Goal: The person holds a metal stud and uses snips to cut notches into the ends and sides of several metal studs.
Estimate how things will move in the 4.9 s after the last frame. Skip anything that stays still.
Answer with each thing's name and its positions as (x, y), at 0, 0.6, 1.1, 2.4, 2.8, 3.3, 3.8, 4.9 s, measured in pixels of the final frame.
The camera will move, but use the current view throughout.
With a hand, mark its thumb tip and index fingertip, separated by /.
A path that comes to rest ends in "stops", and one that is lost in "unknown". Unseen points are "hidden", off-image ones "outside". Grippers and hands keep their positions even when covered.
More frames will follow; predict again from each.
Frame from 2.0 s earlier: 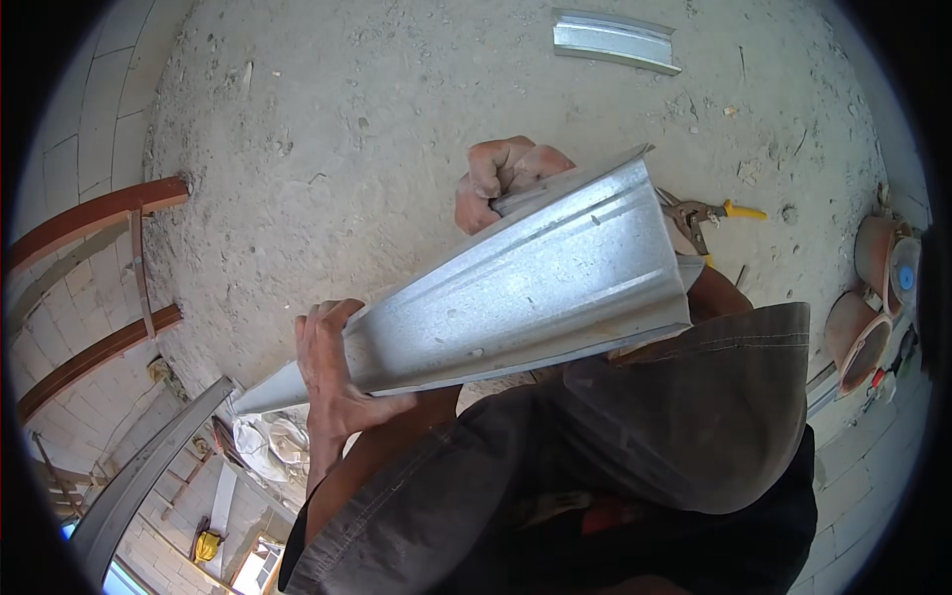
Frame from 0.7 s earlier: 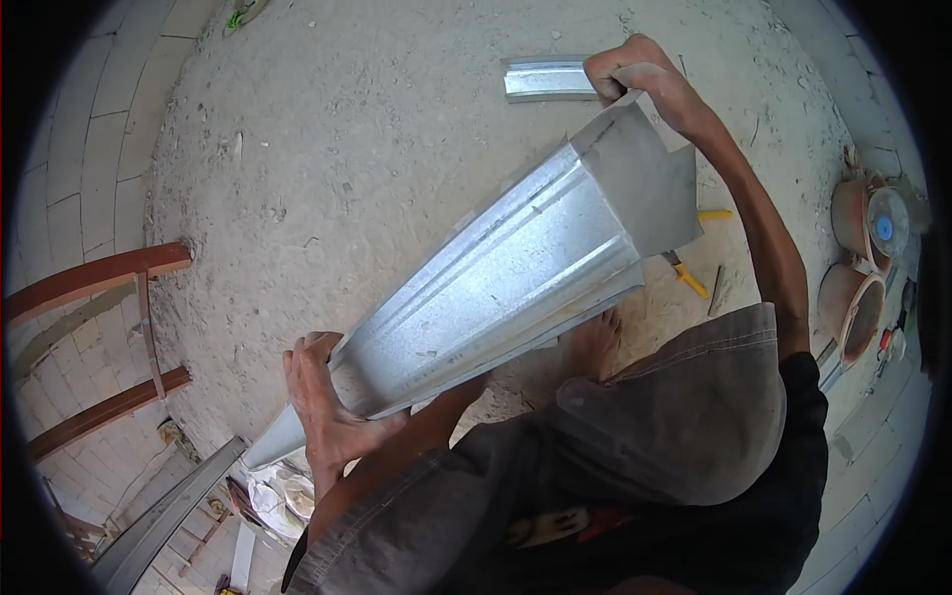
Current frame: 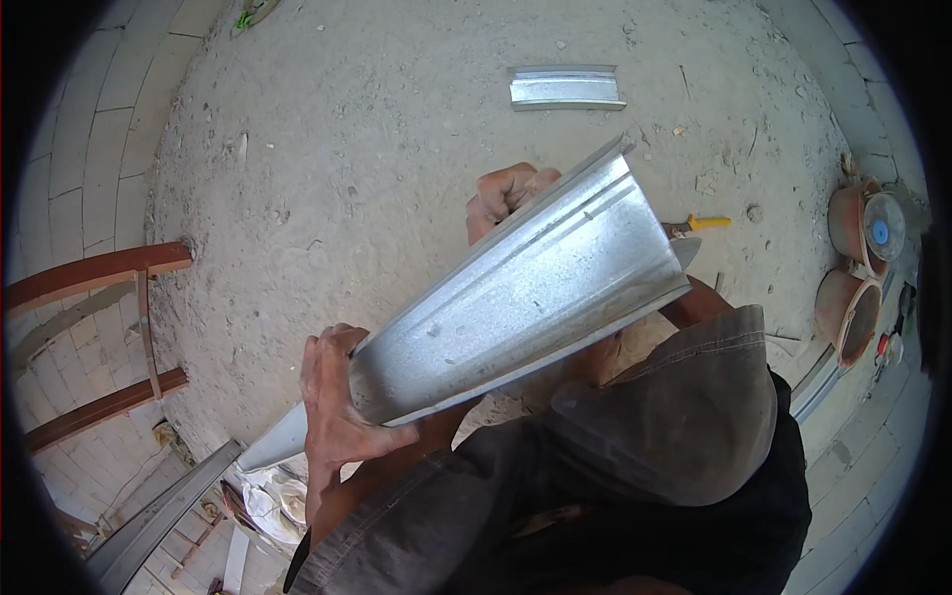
long galvanized metal stud: (439, 339) (429, 353) (437, 354) (456, 345) (441, 351) (425, 350) (405, 359) (425, 328)
short metal stud offcut: (681, 253) (684, 245) (680, 185) (696, 255) (662, 203) (638, 194) (527, 180) (550, 80)
left hand: (411, 420)/(361, 337) (402, 429)/(355, 353) (399, 419)/(347, 355) (423, 420)/(384, 339) (419, 408)/(384, 343) (411, 402)/(381, 341) (381, 421)/(348, 353) (420, 367)/(404, 302)
right hand: (534, 169)/(536, 182) (580, 145)/(547, 178) (652, 78)/(664, 92) (614, 166)/(572, 196) (665, 113)/(664, 98) (650, 127)/(651, 111) (531, 166)/(520, 177) (619, 115)/(578, 120)

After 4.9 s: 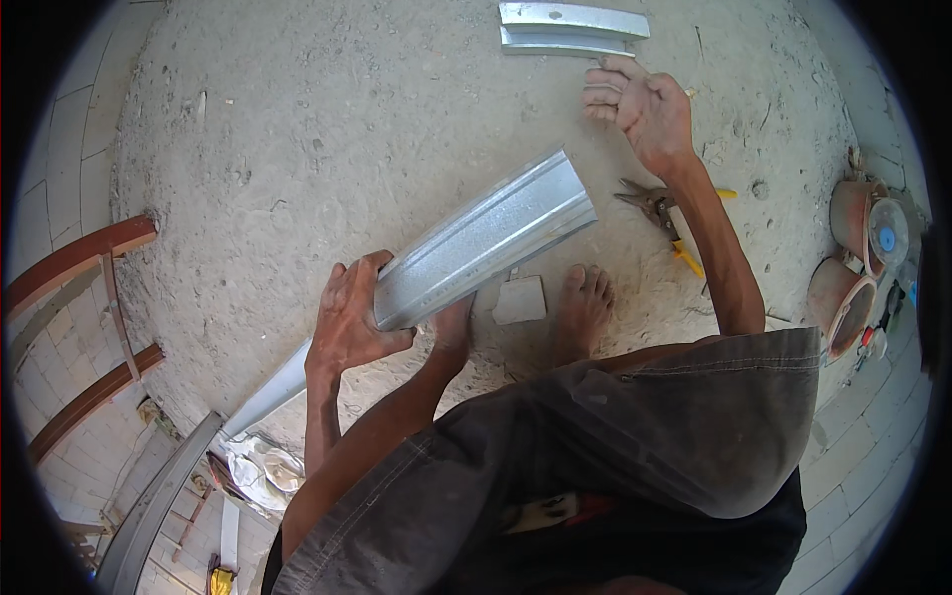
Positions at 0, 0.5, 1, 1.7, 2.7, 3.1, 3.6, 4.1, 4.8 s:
long galvanized metal stud: (409, 290) (420, 286) (410, 302) (421, 259) (413, 259) (409, 266) (430, 266) (455, 257) (450, 251)
short metal stud offcut: (562, 46) (562, 46) (562, 46) (565, 36) (559, 115) (558, 161) (541, 199) (568, 240) (552, 255)
short metal stud offcut: (574, 21) hidden hidden hidden (541, 30) stops
left hand: (402, 333)/(386, 261) (427, 277)/(400, 248) (462, 220)/(445, 230) (466, 178)/(453, 205) (465, 175)/(462, 187) (472, 177)/(470, 190) (448, 209)/(441, 219) (419, 284)/(427, 268) (416, 287)/(417, 274)
right hand: (647, 71)/(598, 69) (569, 154)/(515, 151) (590, 146)/(560, 148) (626, 82)/(621, 57) (620, 129)/(621, 120) (600, 171)/(604, 165) (581, 223)/(592, 225) (595, 278)/(606, 293) (566, 284)/(583, 289)

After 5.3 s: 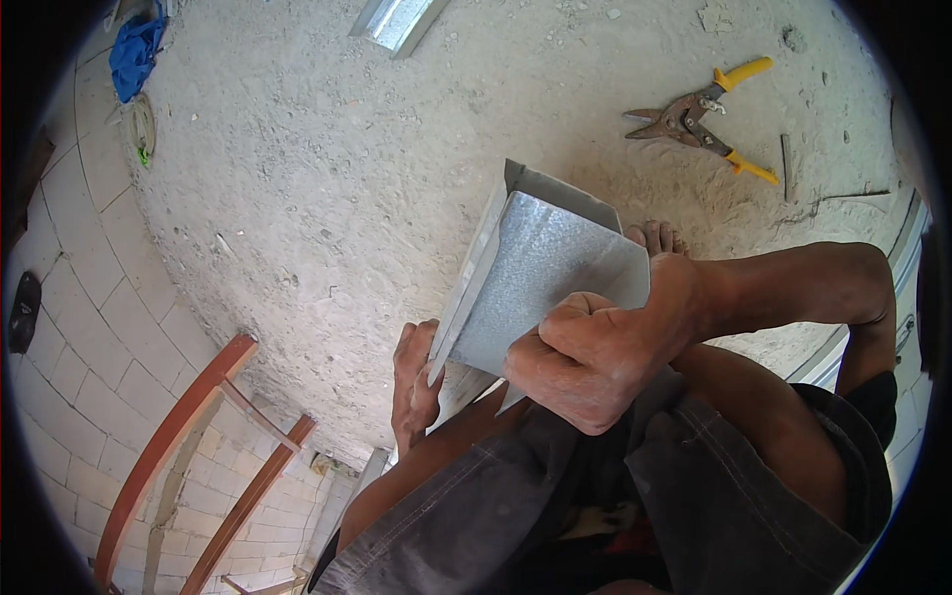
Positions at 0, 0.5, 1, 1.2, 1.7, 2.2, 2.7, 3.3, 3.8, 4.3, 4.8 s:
long galvanized metal stud: (458, 305) (460, 293) (445, 295) (446, 296) (456, 288) (454, 288) (436, 314) (446, 302) (436, 297) (452, 257) (459, 275)
short metal stud offcut: (538, 283) (526, 8) outside outside outside hidden hidden hidden hidden hidden hidden
yellow-handled tin snips: (681, 120) (681, 120) (681, 120) (681, 120) (685, 120) (610, 250) (482, 277) (511, 260) (530, 212) (537, 203) (545, 211)
left hand: (438, 359)/(440, 332) (445, 269)/(450, 266) (420, 247)/(428, 230) (427, 244)/(435, 225) (428, 254)/(430, 232) (453, 191)/(457, 191) (485, 192)/(476, 185) (510, 187)/(479, 176) (492, 186)/(460, 172) (494, 188)/(462, 161) (509, 208)/(469, 172)
right hand: (561, 338)/(584, 334) (588, 77)/(585, 48) outside (739, 90)/(697, 47) (744, 116)/(734, 96) (757, 279)/(722, 245) (653, 269)/(608, 211) (630, 266)/(591, 217) (620, 233)/(598, 188) (624, 233)/(605, 201) (623, 224)/(610, 167)

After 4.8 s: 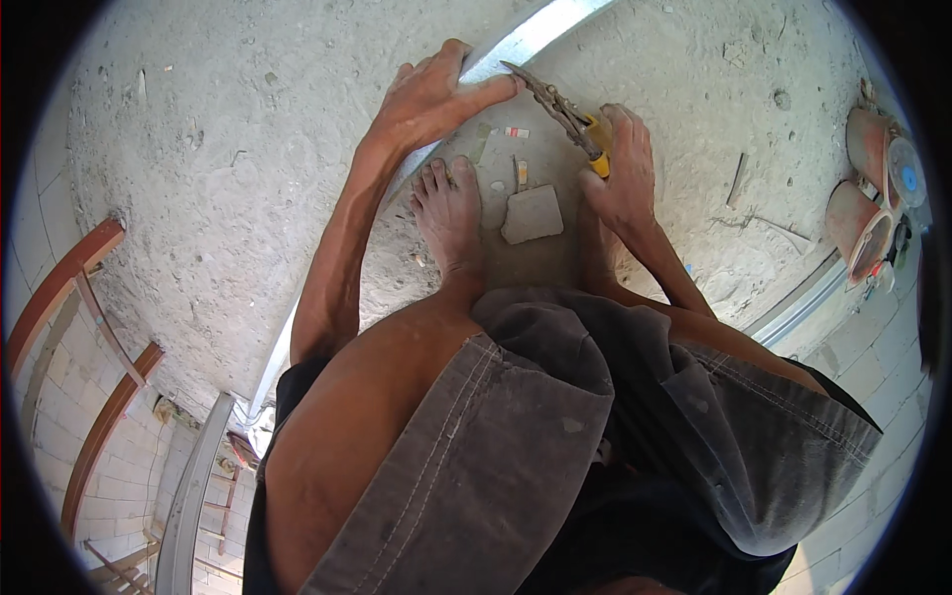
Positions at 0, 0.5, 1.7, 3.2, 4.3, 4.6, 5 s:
long galvanized metal stud: (414, 156) (429, 150) (419, 156) (436, 160) (493, 54) (417, 152) (401, 140)
yellow-handled tin snips: (559, 107) (578, 97) (554, 95) (566, 102) (559, 86) (566, 93) (576, 80)
left hand: (515, 97)/(468, 63) (528, 91)/(478, 42) (497, 87)/(449, 43) (512, 98)/(468, 55) (518, 90)/(469, 33) (512, 96)/(475, 48) (519, 57)/(477, 37)
right hand: (597, 162)/(610, 108) (600, 162)/(604, 107) (583, 152)/(583, 103) (593, 159)/(592, 106) (584, 140)/(585, 101) (606, 144)/(608, 109) (626, 148)/(627, 123)

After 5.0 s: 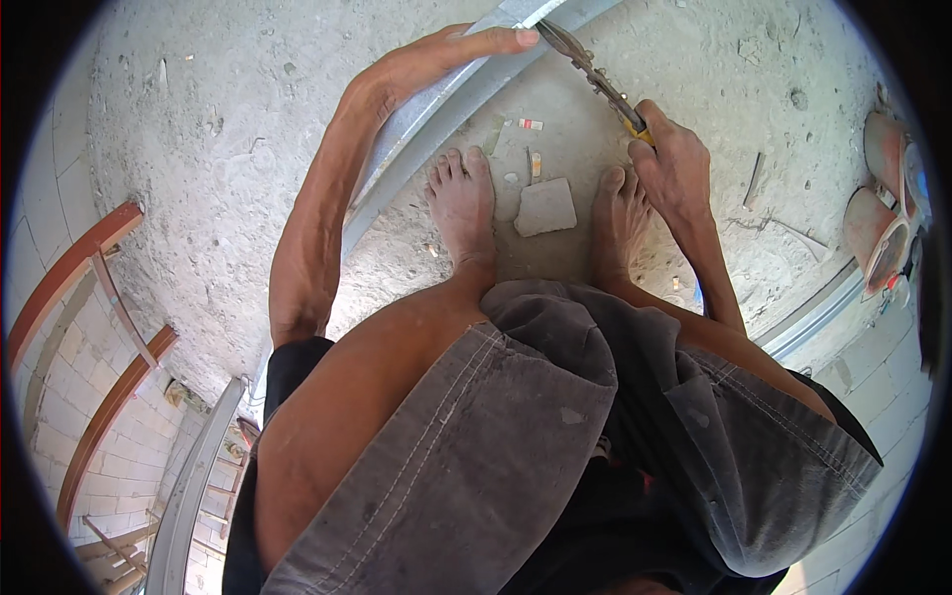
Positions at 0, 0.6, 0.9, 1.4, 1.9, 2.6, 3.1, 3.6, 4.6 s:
long galvanized metal stud: (416, 126) (417, 122) (414, 130) (393, 151) (400, 152) (405, 150) (404, 148) (413, 147) (414, 144)
yellow-handled tin snips: (591, 71) (610, 89) (610, 76) (616, 71) (609, 81) (590, 55) (578, 63) (568, 65) (563, 66)
left hand: (532, 47)/(494, 29) outside/(499, 30) (496, 25)/(491, 32) (510, 30)/(475, 33) (493, 30)/(483, 25) (510, 28)/(489, 24) (513, 28)/(492, 27) (511, 27)/(489, 23) (538, 71)/(519, 70)
right hand: (642, 142)/(643, 117) (667, 160)/(663, 140) (660, 137)/(655, 119) (665, 131)/(657, 107) (663, 128)/(659, 114) (649, 77)/(640, 66) (625, 79)/(617, 58) (608, 90)/(585, 58) (596, 96)/(611, 108)

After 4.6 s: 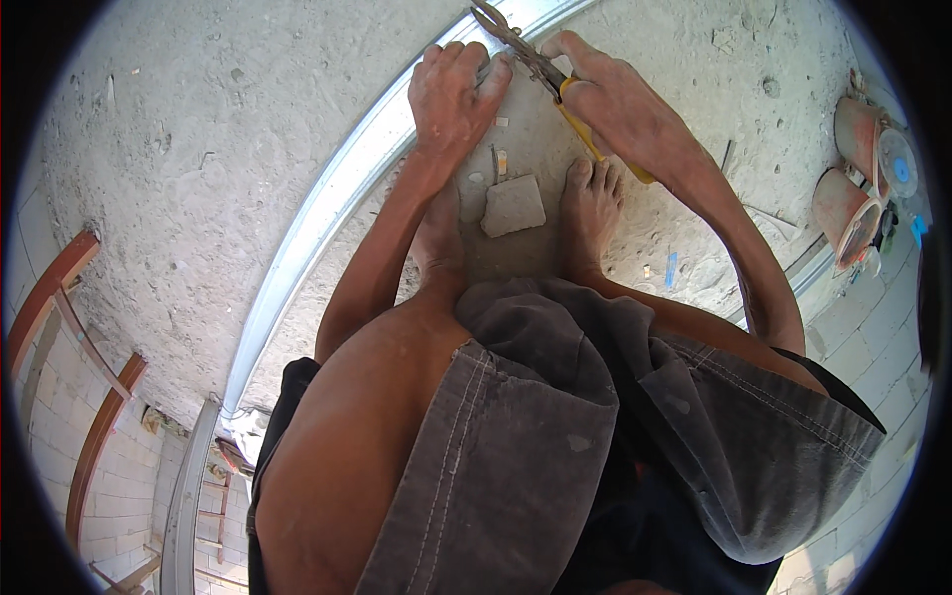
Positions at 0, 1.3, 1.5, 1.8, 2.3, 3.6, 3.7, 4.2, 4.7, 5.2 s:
long galvanized metal stud: (372, 149) (389, 154) (386, 170) (392, 164) (410, 158) (393, 163) (408, 162) (444, 145) (439, 124) (450, 136)
yellow-handled tin snips: (533, 59) (565, 114) (568, 119) (569, 117) (567, 116) (559, 103) (568, 109) (581, 105) (556, 106) (574, 109)
left hand: (503, 64)/(482, 64) (528, 83)/(507, 81) (536, 89)/(516, 86) (536, 93)/(518, 88) (475, 93)/(442, 36) (459, 153)/(449, 61) (467, 159)/(464, 65) (495, 158)/(488, 53) (474, 156)/(464, 56) (489, 161)/(484, 52)
right hand: (568, 91)/(582, 103) (603, 167)/(596, 125) (606, 175)/(604, 144) (600, 173)/(595, 132) (594, 172)/(592, 124) (597, 171)/(606, 121) (600, 171)/(613, 127) (608, 167)/(619, 126) (592, 162)/(610, 111) (592, 164)/(613, 112)

